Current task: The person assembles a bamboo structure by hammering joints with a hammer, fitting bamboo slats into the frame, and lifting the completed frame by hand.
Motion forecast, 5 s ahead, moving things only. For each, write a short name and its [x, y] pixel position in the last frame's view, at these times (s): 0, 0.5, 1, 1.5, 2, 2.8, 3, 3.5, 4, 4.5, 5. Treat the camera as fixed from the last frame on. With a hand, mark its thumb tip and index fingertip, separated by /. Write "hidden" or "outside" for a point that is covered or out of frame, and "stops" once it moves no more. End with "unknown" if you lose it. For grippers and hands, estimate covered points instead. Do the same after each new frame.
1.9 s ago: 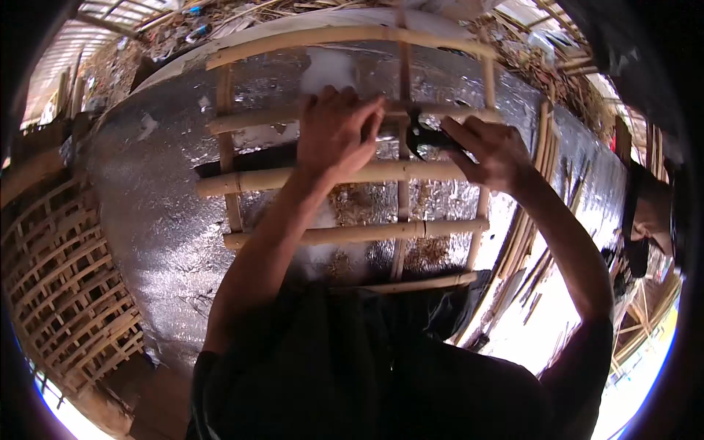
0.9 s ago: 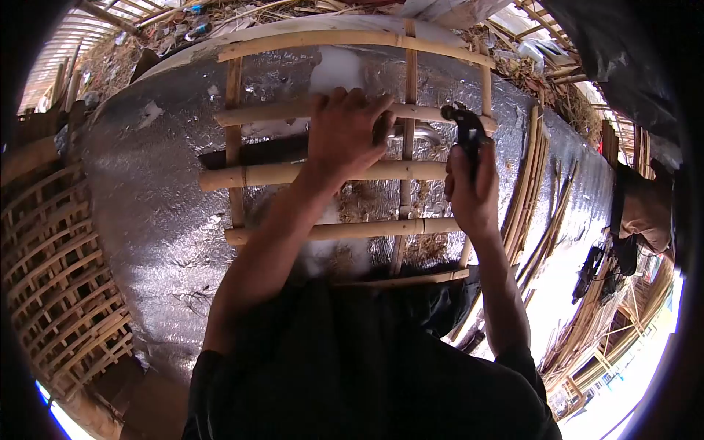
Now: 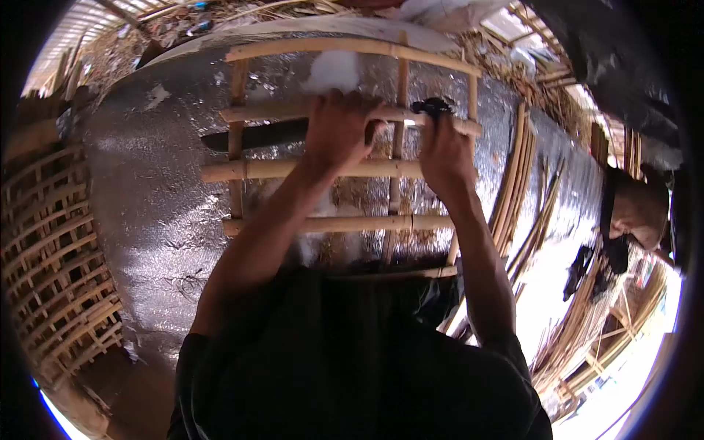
bamboo slat frame: [354, 167] [355, 168] [354, 166] [353, 166] [359, 166] [376, 170] [399, 137] [639, 161] [650, 174] [610, 98] [547, 92]
black claw hammer: [437, 113] [434, 106] [439, 106] [459, 95] [415, 123] [477, 248] [464, 244] [457, 244] stops
left hand: [382, 119]/[381, 95] [383, 124]/[382, 99] [381, 126]/[381, 102] [378, 122]/[381, 103] [376, 124]/[382, 105] [423, 101]/[381, 103] [491, 35]/[398, 26] unknown
right hand: [432, 123]/[438, 118] [430, 119]/[436, 122] [431, 118]/[441, 113] [429, 117]/[443, 109] [421, 113]/[428, 106] [469, 251]/[480, 243] [453, 248]/[472, 238] [658, 265]/[670, 262] unknown

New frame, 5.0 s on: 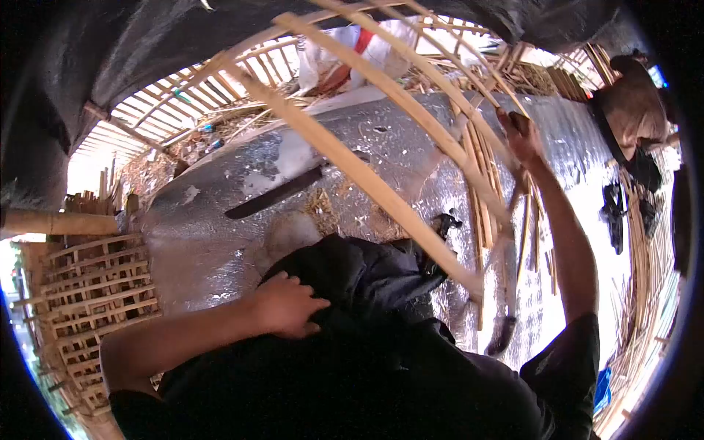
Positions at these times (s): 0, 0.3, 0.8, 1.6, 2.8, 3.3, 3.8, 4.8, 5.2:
bamboo slat frame: [424, 71] [391, 25] [317, 81] [262, 87] hidden [284, 147] [344, 137] [343, 146] [349, 142]
dark machete with curved handle: [295, 185] [295, 185] [295, 185] [295, 185] hidden [290, 209] stops
left hand: [317, 332]/[326, 303] [313, 362]/[320, 329] [329, 123]/[293, 114] [235, 97]/[211, 105] unknown
right hand: [499, 110]/[507, 129] [452, 112]/[457, 126] [338, 155]/[349, 158] [351, 244]/[358, 232] unknown

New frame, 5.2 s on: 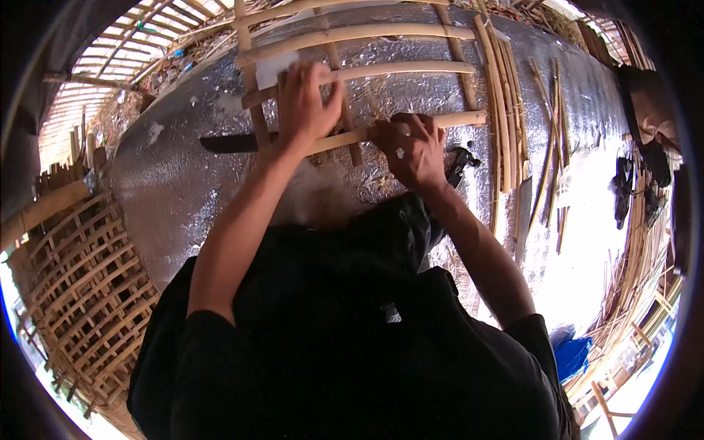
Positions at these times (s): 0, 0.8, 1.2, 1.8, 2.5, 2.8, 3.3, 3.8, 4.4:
bamboo slat frame: [352, 49] [363, 50] [368, 50] [336, 67] [349, 59] [372, 53] [375, 58] stops
left hand: [343, 82]/[328, 74] [365, 151]/[339, 126] [365, 153]/[337, 129] [357, 160]/[334, 139] [259, 102]/[255, 122] [283, 90]/[272, 108] [282, 95]/[265, 104] [362, 150]/[350, 126] [329, 109]/[319, 117]
right hand: [383, 141]/[380, 127] [511, 214]/[513, 213] [512, 213]/[513, 213] [389, 122]/[383, 112] [366, 124]/[362, 116] [383, 125]/[378, 116] [378, 131]/[374, 123] [376, 134]/[371, 126] [372, 130]/[367, 121]

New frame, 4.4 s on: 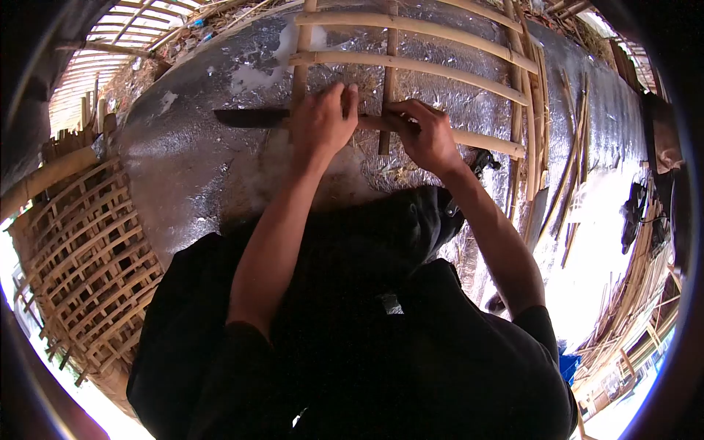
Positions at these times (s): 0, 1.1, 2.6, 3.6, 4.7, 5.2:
bamboo slat frame: [405, 46] [396, 45] [388, 44] [383, 38] [394, 34] [391, 33]
black claw hammer: [479, 166] [479, 166] [437, 156] [450, 118] [405, 142] [457, 114]
left hand: [354, 92]/[343, 99] [376, 134]/[365, 117] [376, 125]/[371, 122] [366, 119]/[358, 111] [302, 61]/[286, 75] [303, 65]/[285, 74]
right hand: [397, 119]/[392, 109] [388, 120]/[384, 112] [441, 180]/[445, 144] [424, 145]/[440, 115] [405, 164]/[414, 139] [428, 145]/[442, 135]

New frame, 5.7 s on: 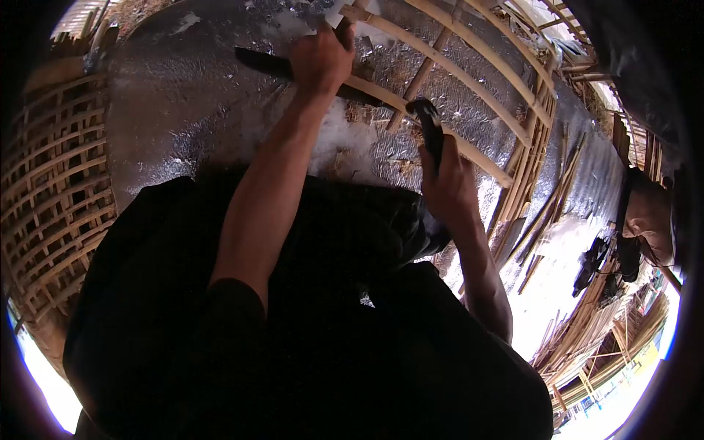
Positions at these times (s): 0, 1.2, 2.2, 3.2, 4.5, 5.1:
bamboo slat frame: [448, 36] [444, 37] [443, 32] [436, 41] [433, 49] [434, 49]
black claw hammer: [432, 132] [489, 121] [459, 131] [503, 163] [506, 144] [486, 177]
left hand: [352, 28]/[324, 34] [349, 30]/[324, 34] [349, 27]/[327, 37] [344, 41]/[322, 46] stops
right hand: [429, 153]/[437, 140] [455, 144]/[476, 131] [440, 139]/[446, 138] [448, 155]/[461, 146] [459, 161]/[466, 158] [440, 161]/[446, 159]

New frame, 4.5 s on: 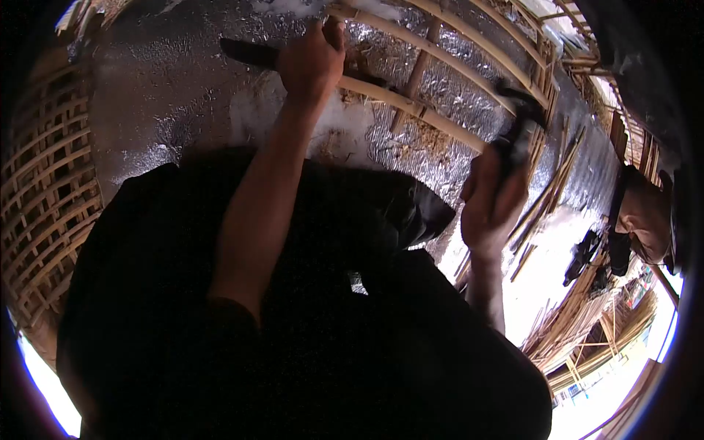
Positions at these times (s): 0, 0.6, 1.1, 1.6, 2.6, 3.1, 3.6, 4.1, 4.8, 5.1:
bamboo slat frame: [438, 31] [440, 32] [437, 29] [426, 35] [443, 35] [439, 32] [437, 23] [435, 19] [433, 12] [437, 7]
black claw hammer: [514, 137] [489, 168] [513, 121] [455, 131] [435, 136] [463, 133] [437, 129] [511, 136] [432, 108] [452, 102]
left hand: [342, 26]/[321, 31] [345, 23]/[321, 26] [343, 28]/[323, 34] [330, 34]/[315, 42] [348, 26]/[330, 31] [345, 36]/[319, 39] [339, 10]/[315, 18] [332, 9]/[309, 15] outside/[305, 4] outside/[316, 4]
right hand: [465, 151]/[471, 148] [442, 149]/[448, 147] [459, 138]/[461, 134] [439, 149]/[444, 135] [422, 150]/[434, 155] [456, 149]/[465, 140] [431, 151]/[444, 138] [451, 138]/[466, 128] [420, 120]/[432, 116] [437, 122]/[452, 115]

